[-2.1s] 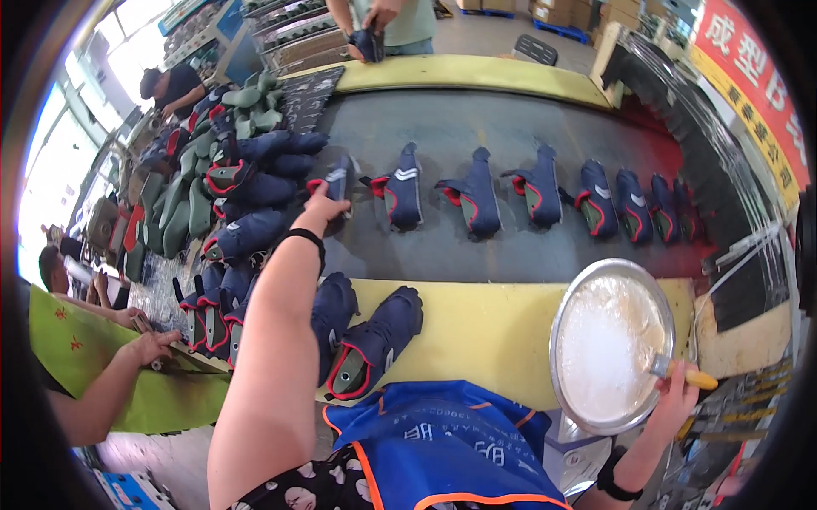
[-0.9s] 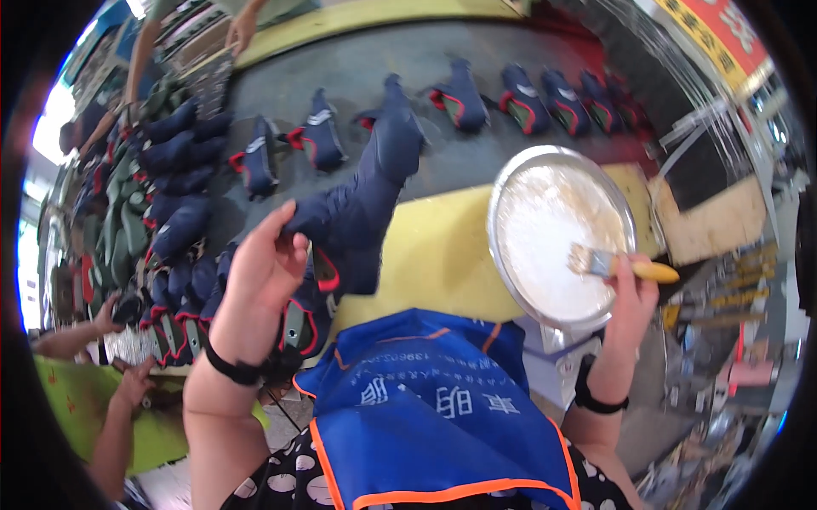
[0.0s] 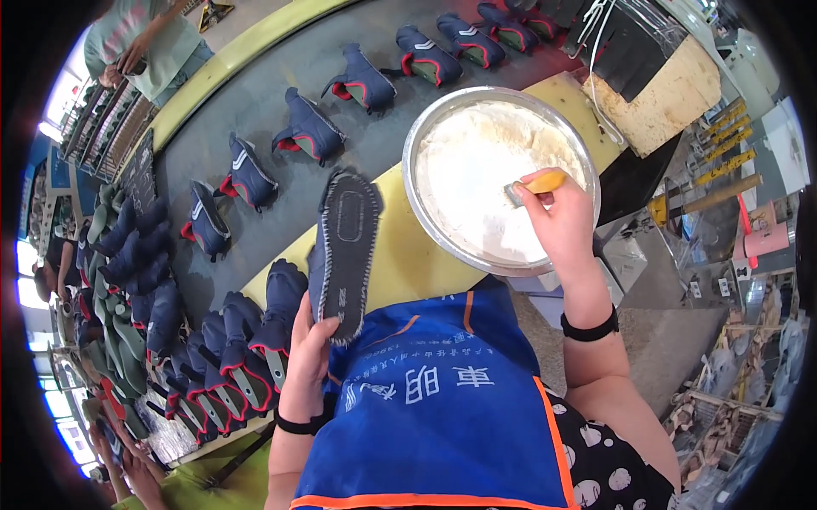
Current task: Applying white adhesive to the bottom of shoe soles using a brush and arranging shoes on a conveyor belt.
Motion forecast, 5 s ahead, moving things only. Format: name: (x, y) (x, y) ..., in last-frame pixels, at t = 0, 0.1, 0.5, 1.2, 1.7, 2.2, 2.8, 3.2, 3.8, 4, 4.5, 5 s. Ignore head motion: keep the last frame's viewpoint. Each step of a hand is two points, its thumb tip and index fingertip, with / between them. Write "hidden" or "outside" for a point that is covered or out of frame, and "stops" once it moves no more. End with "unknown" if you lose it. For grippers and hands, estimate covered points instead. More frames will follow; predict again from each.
yellow-handled glue brush: (534, 186) (545, 185) (467, 235) (446, 197) (465, 184) (470, 246) (453, 263) (444, 222) (427, 194) (458, 208) (539, 202) (567, 209)
navy shoe with red trim: (345, 255) (365, 258) (385, 271) (388, 269) (392, 268) (388, 270) (387, 274) (382, 272) (377, 272) (377, 273) (248, 254) (176, 233)
left hand: (334, 318)/(333, 280) (333, 328)/(342, 284) (343, 317)/(356, 284) (337, 313)/(356, 284) (346, 324)/(357, 290) (348, 333)/(357, 296) (349, 335)/(357, 301) (344, 335)/(354, 300) (332, 331)/(350, 300) (333, 330)/(349, 300) (208, 306)/(236, 288) (185, 241)/(182, 246)
right hand: (523, 185)/(530, 179) (527, 185)/(534, 179) (473, 233)/(464, 225) (444, 208)/(444, 199) (448, 187)/(466, 186) (456, 242)/(478, 250) (434, 262)/(460, 267) (428, 224)/(447, 222) (417, 197)/(436, 190) (445, 214)/(461, 209) (539, 188)/(544, 196) (572, 196)/(575, 204)

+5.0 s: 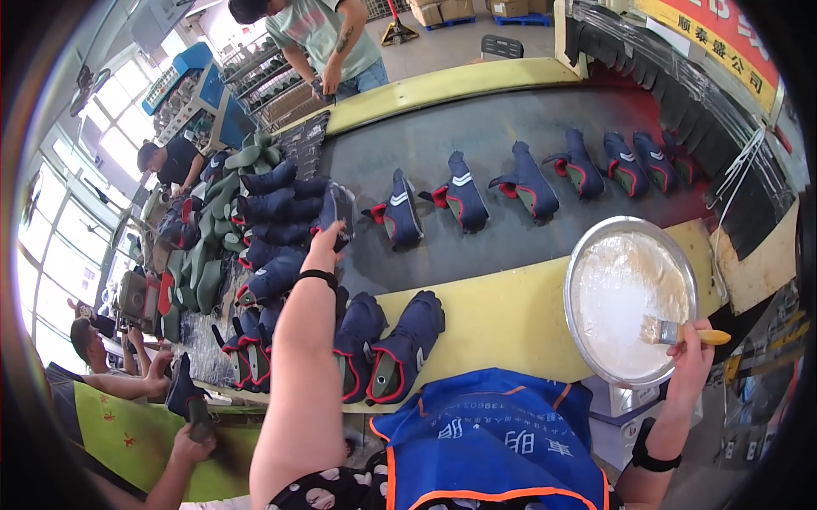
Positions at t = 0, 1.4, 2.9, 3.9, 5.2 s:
yellow-handled glue brush: (683, 334) (670, 323) (679, 325) (676, 330) (594, 342)
navy shoe with red trim: (336, 214) (341, 218) (369, 218) stops
navy shoe with red trim: (406, 347) (406, 347) (452, 331) (442, 324) (501, 354)
left hand: (344, 225)/(334, 227) (356, 246)/(346, 227) (438, 346)/(403, 310) (435, 370)/(416, 316) (474, 375)/(486, 340)
right hand: (689, 324)/(689, 332) (677, 314)/(677, 319) (686, 319)/(683, 313) (680, 322)/(677, 316) (589, 345)/(586, 333)

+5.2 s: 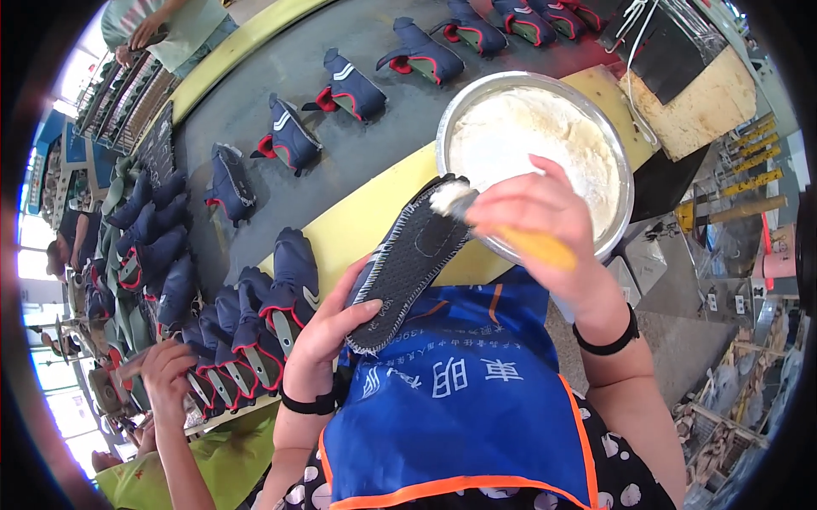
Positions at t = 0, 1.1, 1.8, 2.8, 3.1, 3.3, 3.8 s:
yellow-handled glue brush: (500, 226) (494, 173) (483, 257) (475, 168) (473, 194) (490, 246) (555, 232)
navy shoe with red trim: (407, 265) (411, 262) (414, 269) (399, 267) (403, 271) (407, 273) (261, 232)
left hand: (377, 305)/(383, 256) (370, 305)/(381, 259) (382, 317)/(381, 265) (362, 311)/(376, 271) (368, 317)/(374, 277) (374, 325)/(367, 296) (228, 265)/(266, 249)
right hand: (496, 230)/(486, 218) (467, 177)/(478, 172) (460, 248)/(483, 262) (458, 181)/(466, 171) (463, 198)/(476, 196) (480, 238)/(490, 244) (554, 224)/(554, 226)

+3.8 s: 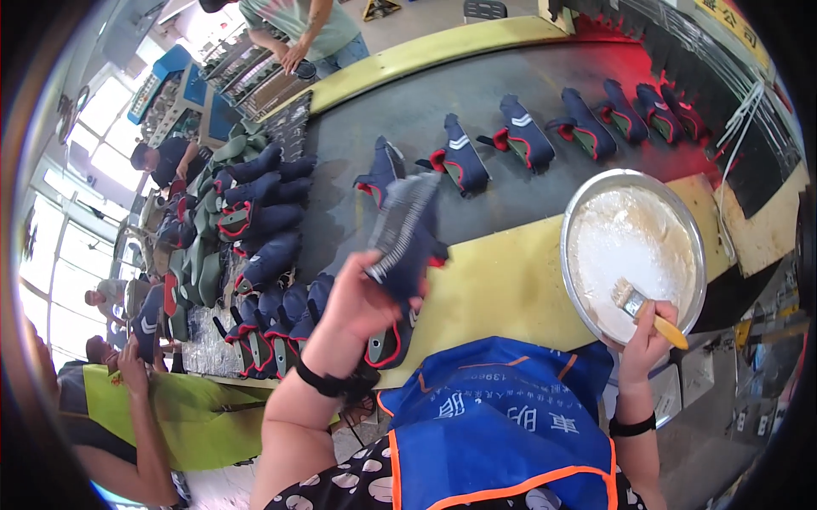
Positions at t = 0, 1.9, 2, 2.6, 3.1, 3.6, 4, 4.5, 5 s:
yellow-handled glue brush: (648, 315) (663, 303) (663, 300) (667, 278) (661, 289) (579, 302) (588, 276) (603, 291) (586, 312)
navy shoe with red trim: (406, 238) (347, 201) stops
navy shoe with red trim: (389, 334) (455, 314) (452, 310) (411, 295) (519, 316) (506, 314) (505, 316) (505, 325) (502, 330)
left hand: (373, 252)/(413, 254) (459, 317)/(426, 269) (452, 309)/(413, 264) (413, 340)/(377, 291) (472, 347)/(484, 292) (467, 341)/(483, 292) (459, 339)/(480, 293) (470, 357)/(479, 302) (472, 363)/(479, 307)
right hand: (650, 308)/(648, 310) (666, 295)/(667, 290) (663, 294)/(666, 288) (650, 274)/(658, 272) (655, 283)/(661, 278) (570, 311)/(563, 302) (569, 287)/(575, 278) (589, 282)/(601, 296) (573, 302)/(586, 321)

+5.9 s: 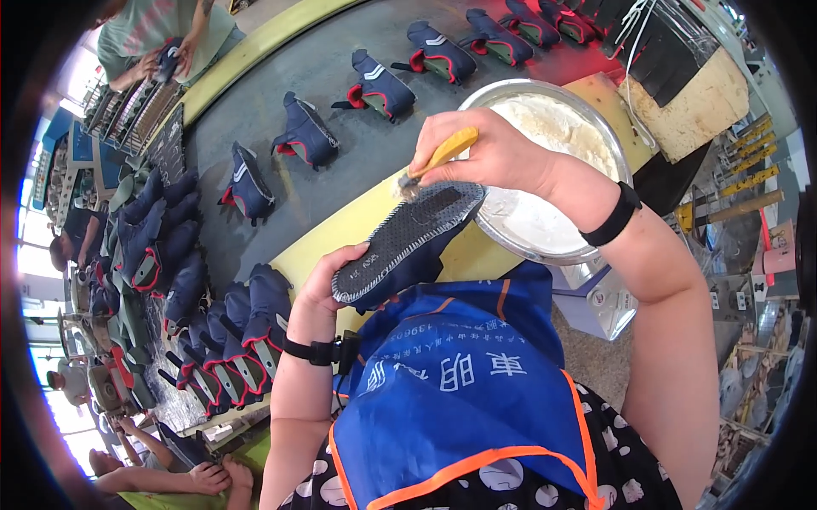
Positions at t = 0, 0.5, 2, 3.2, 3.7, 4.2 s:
yellow-handled glue brush: (434, 162) (556, 131) (559, 212) stops
navy shoe with red trim: (406, 245) (422, 259) (227, 210) stops
navy shoe with red trim: (166, 252) (166, 252) (134, 246) (388, 245) stops
navy shoe with red trim: hidden hidden (124, 284) (124, 284) (150, 275) (268, 258)
left hand: (361, 244)/(390, 253) (390, 301)/(400, 250) (159, 244)/(149, 252) (227, 243)/(202, 213) (204, 252)/(176, 243) (309, 281)/(306, 267)
right hand: (427, 181)/(425, 166) (540, 135)/(543, 130) (559, 202)/(559, 211) (565, 206)/(565, 211) (561, 208)/(560, 212) (568, 206)/(566, 211)

